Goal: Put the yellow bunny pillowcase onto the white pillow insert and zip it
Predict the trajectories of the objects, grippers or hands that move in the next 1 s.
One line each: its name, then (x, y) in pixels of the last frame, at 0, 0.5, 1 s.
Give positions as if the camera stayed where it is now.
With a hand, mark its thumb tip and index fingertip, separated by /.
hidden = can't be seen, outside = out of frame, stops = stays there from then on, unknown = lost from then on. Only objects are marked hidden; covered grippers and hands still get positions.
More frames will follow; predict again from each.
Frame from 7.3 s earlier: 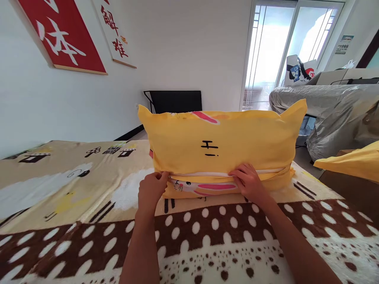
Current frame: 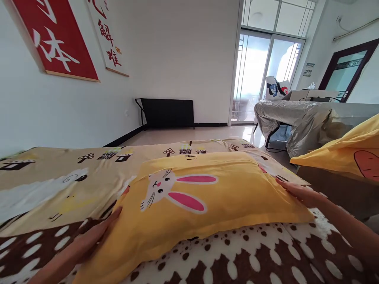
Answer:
pillow in yellow bunny pillowcase: (201, 201) (199, 194) (213, 215)
right hand: (273, 179)/(275, 186) (276, 171)/(275, 180) (260, 182)/(255, 172)

